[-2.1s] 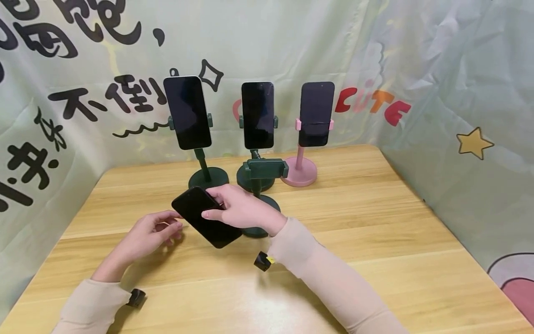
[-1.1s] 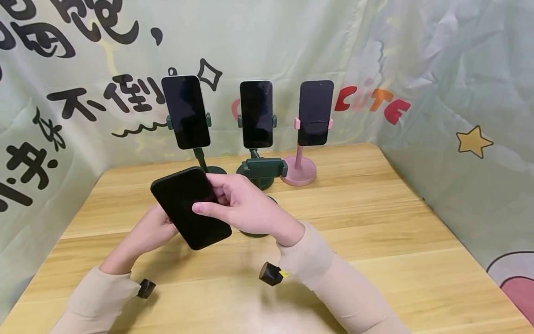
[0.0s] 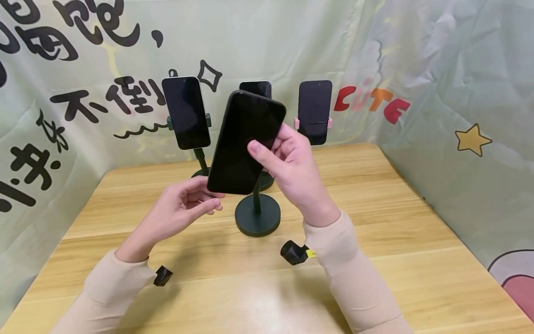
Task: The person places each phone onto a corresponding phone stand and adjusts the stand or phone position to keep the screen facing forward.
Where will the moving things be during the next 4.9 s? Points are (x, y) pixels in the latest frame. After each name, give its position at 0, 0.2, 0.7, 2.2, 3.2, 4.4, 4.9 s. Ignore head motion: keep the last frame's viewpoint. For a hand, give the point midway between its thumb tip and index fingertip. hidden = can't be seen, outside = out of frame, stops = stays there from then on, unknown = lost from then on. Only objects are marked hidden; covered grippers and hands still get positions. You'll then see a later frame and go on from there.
black smartphone: (246, 143) (257, 132) (271, 119) (284, 128) (275, 138) (269, 161) (267, 163)
left hand: (222, 200) (226, 191) (238, 179) (256, 174) stops
right hand: (251, 136) (264, 126) (279, 113) (290, 126) (277, 135) (273, 162) (271, 179)

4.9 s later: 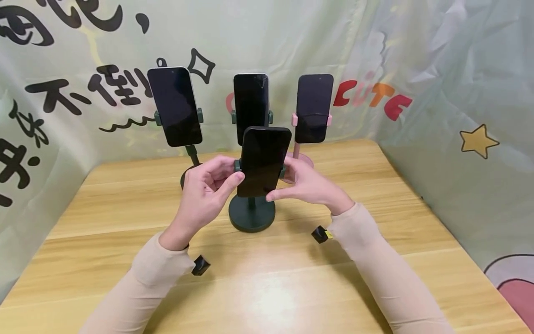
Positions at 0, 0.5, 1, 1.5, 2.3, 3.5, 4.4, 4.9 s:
black smartphone: (263, 162) (262, 162) (256, 155) (256, 155) (257, 157) (239, 166) (194, 167) (149, 157)
dark green phone stand: (252, 202) (251, 203) (250, 203) (250, 203) (249, 204) (238, 212) (209, 215) (178, 206)
left hand: (248, 173) (245, 172) (241, 164) (240, 164) (235, 165) (234, 187) (188, 196) (147, 194)

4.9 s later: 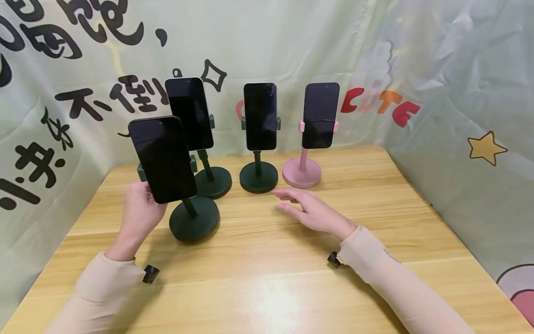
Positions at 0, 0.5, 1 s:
black smartphone: (164, 160) (137, 144) (120, 138)
dark green phone stand: (189, 207) (166, 192) (150, 184)
left hand: (161, 194) (138, 180) (127, 171)
right hand: (280, 201) (288, 200) (300, 194)

